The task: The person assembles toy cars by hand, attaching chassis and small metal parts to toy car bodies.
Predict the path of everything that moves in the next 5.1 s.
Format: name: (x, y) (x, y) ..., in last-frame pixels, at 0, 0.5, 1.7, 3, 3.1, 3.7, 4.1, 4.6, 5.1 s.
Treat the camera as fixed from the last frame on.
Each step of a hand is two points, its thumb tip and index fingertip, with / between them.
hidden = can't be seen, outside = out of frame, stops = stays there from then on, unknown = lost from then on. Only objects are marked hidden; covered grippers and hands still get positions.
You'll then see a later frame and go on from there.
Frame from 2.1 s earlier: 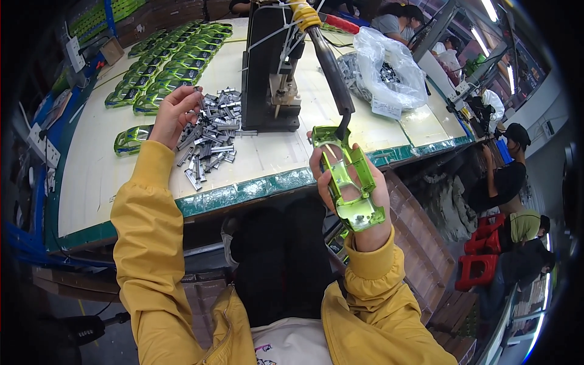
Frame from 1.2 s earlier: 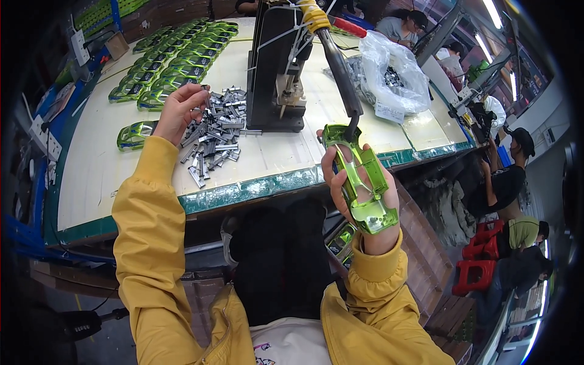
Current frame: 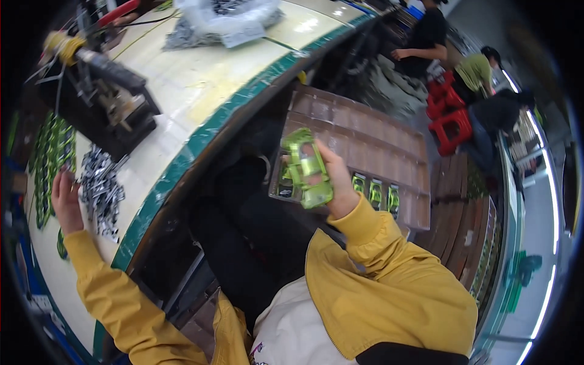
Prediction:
green toy car body: (308, 168) (415, 204) hidden (399, 221) (399, 221) (399, 221) (399, 221) (399, 221) hidden
green toy car body: (62, 245) (62, 245) (73, 231) (207, 205) (210, 198) (218, 150) (214, 151) (206, 146) (210, 138)
small gray metal part: hidden hidden hidden hidden hidden (83, 189) (81, 184) (67, 179) (63, 178)
left hand: (66, 176)/(65, 165) (53, 191)/(53, 183) (63, 242)/(64, 243) (95, 203)/(93, 203) (91, 201)/(90, 202) (78, 185)/(75, 190) (81, 186)/(77, 189) (71, 183)/(70, 185) (66, 181)/(66, 178)
right hand: (320, 141)/(304, 142) (414, 205)/(420, 197) (262, 186)/(250, 180) (200, 168)/(179, 161) (205, 161)/(183, 158) (219, 115)/(192, 123) (216, 105)/(187, 121) (211, 93)/(170, 117) (212, 86)/(171, 110)

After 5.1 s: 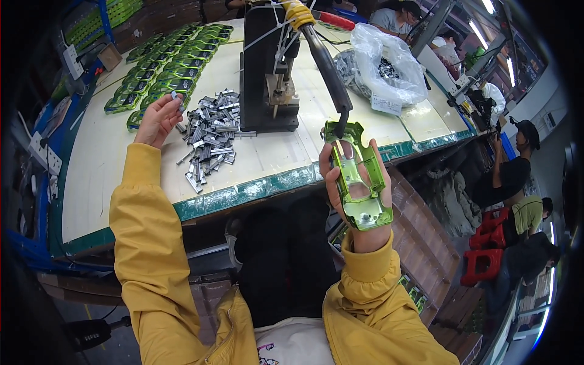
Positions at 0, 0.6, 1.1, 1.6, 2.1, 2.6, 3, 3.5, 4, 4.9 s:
green toy car body: (357, 176) (360, 174) (363, 173) (359, 173) (347, 175) (348, 175) (349, 175) (352, 174) (351, 174) (404, 235)
small gray metal part: (175, 95) (169, 96) (179, 97) (175, 95) (171, 92) (174, 94) (176, 100) (176, 94) (171, 95) (144, 110)
left hand: (177, 100)/(178, 97) (175, 99)/(173, 100) (179, 99)/(172, 101) (178, 98)/(176, 99) (175, 97)/(166, 104) (174, 96)/(173, 97) (168, 94)/(175, 92) (173, 96)/(178, 88) (164, 94)/(175, 87) (156, 103)/(157, 96)

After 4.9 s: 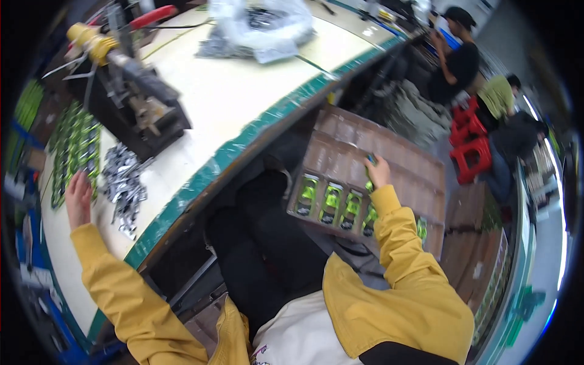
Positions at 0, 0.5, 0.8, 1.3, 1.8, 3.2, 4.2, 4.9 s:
green toy car body: (84, 194) (91, 189) (92, 188) (93, 185) (97, 219) (100, 252) (95, 257) (238, 194)
small gray metal part: (75, 189) (72, 198) (72, 201) (76, 201) (75, 226) hidden hidden hidden
left hand: (81, 177)/(80, 170) (68, 196)/(70, 197) (69, 200)/(71, 200) (72, 194)/(73, 195) (74, 228)/(75, 228) (88, 246)/(89, 246) (81, 247)/(83, 249) (105, 179)/(103, 181)
right hand: (365, 160)/(374, 155) (364, 162)/(373, 153) (363, 156)/(367, 145) (285, 182)/(275, 177) (185, 265)/(163, 259) (113, 260)/(74, 239) (105, 257)/(80, 249) (249, 154)/(216, 161)

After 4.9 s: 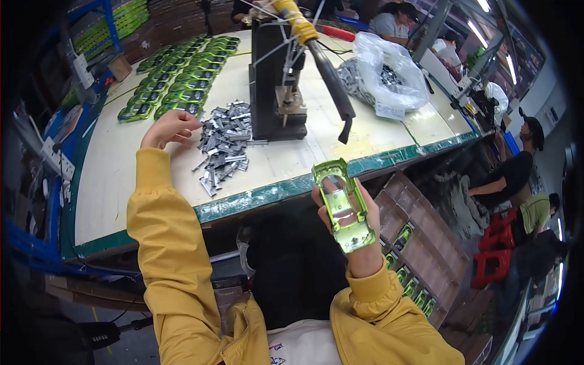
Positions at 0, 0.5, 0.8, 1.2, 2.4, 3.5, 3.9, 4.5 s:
green toy car body: (344, 205) (361, 181) (366, 177) (368, 175) (371, 175) (364, 177) stops
left hand: (199, 131)/(194, 131) (194, 107)/(189, 111) (191, 109)/(182, 114) (194, 108)/(194, 106) stops
right hand: (357, 181)/(333, 173) (371, 156)/(347, 146) (377, 152)/(353, 143) (381, 148)/(359, 137) (386, 148)/(363, 136) (374, 153)/(340, 140) stops

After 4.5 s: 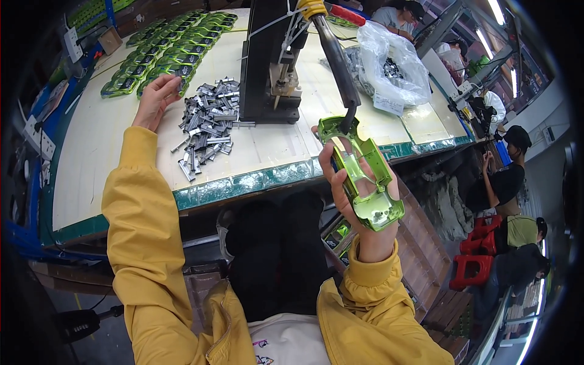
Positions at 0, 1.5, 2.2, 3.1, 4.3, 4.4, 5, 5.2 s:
green toy car body: (360, 172) (384, 237) (380, 210) (352, 264) hidden hidden hidden hidden
green toy car body: (151, 87) (156, 107) (139, 149) (168, 189) (349, 174) (351, 173) (363, 173) (364, 173)
small gray metal part: (180, 80) (133, 100) hidden hidden hidden hidden hidden hidden
left hand: (176, 78)/(178, 79) (132, 97)/(132, 99) (120, 129)/(117, 134) (157, 166)/(159, 170) (194, 91)/(202, 80) (192, 89)/(201, 78) (186, 84)/(187, 77) (186, 85)/(187, 81)
right hand: (374, 144)/(336, 127) (393, 225)/(394, 219) (378, 203)/(388, 200) (176, 219)/(150, 167) (362, 146)/(333, 136) (363, 145)/(334, 134) (376, 143)/(347, 131) (376, 142)/(352, 130)

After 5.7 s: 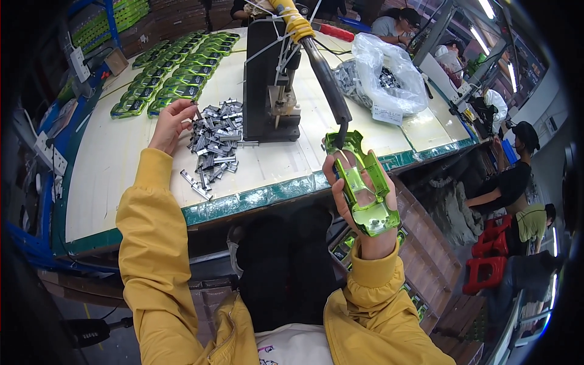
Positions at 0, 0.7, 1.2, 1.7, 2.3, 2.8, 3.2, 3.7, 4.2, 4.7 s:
green toy car body: (361, 183) (359, 183) (343, 186) (348, 185) (354, 184) (353, 185) (354, 183) (348, 207) (390, 225) (399, 231)
small gray metal part: (197, 110) (196, 111) (195, 112) (194, 110) (195, 111) (195, 111) (197, 110) (177, 108) (161, 107) (148, 106)
left hand: (193, 107)/(194, 104) (195, 108)/(195, 106) (191, 105)/(191, 102) (188, 104)/(191, 100) (190, 104)/(192, 101) (191, 105)/(193, 103) (194, 106)/(195, 104) (190, 105)/(192, 101) (183, 101)/(186, 96) (148, 101)/(149, 102)
right hand: (374, 153)/(351, 144) (373, 153)/(349, 144) (358, 154)/(330, 152) unknown

